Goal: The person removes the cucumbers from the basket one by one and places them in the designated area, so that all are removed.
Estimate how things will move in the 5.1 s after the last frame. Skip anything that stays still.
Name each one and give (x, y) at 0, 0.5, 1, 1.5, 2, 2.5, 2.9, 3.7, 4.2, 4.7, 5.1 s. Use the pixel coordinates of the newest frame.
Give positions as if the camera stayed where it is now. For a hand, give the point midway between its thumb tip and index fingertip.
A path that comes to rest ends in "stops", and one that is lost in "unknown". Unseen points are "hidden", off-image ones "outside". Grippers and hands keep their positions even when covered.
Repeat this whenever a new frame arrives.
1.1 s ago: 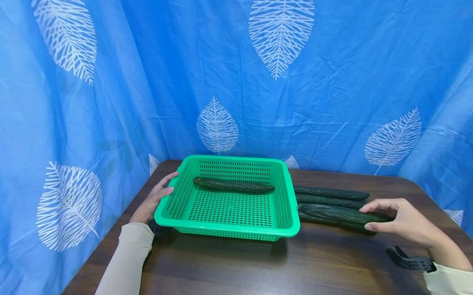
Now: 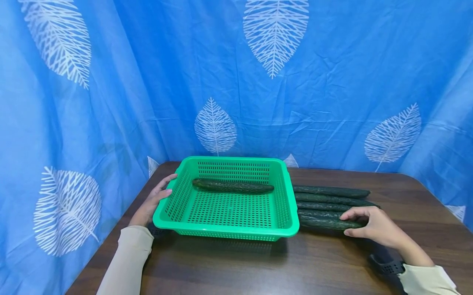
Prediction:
dark green cucumber: (336, 225) (335, 227) (334, 229) (334, 230) (325, 230) stops
right hand: (345, 227) (339, 229) (339, 232) (338, 228) (335, 216) (324, 213) (310, 203) (279, 178) (262, 171) (251, 167) (241, 164)

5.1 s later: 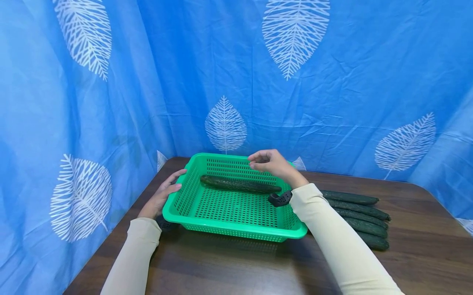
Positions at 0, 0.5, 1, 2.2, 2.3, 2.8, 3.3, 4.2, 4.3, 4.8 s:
bumpy green cucumber: (241, 184) (241, 184) (241, 184) (239, 187) (239, 187) (239, 187) (239, 184) (243, 175) (244, 173) (257, 172)
right hand: (251, 164) (244, 164) (244, 171) (245, 189) (245, 190) (245, 189) (244, 185) (253, 175) (256, 173) (276, 173)

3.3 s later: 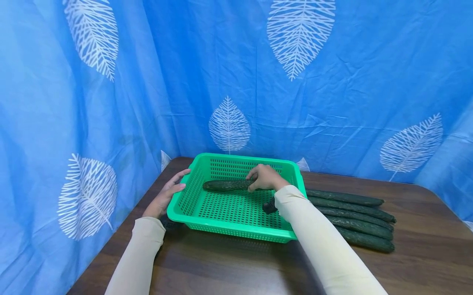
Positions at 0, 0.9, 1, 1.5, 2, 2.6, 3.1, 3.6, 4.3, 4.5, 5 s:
bumpy green cucumber: (243, 184) (247, 175) (248, 173) (261, 172) (285, 181) (309, 197) (331, 212) (350, 221) (360, 237) (358, 238) (351, 245)
right hand: (248, 186) (257, 175) (260, 173) (280, 173) (307, 185) (331, 201) (354, 215) (376, 228) (388, 244) (382, 248) (368, 251)

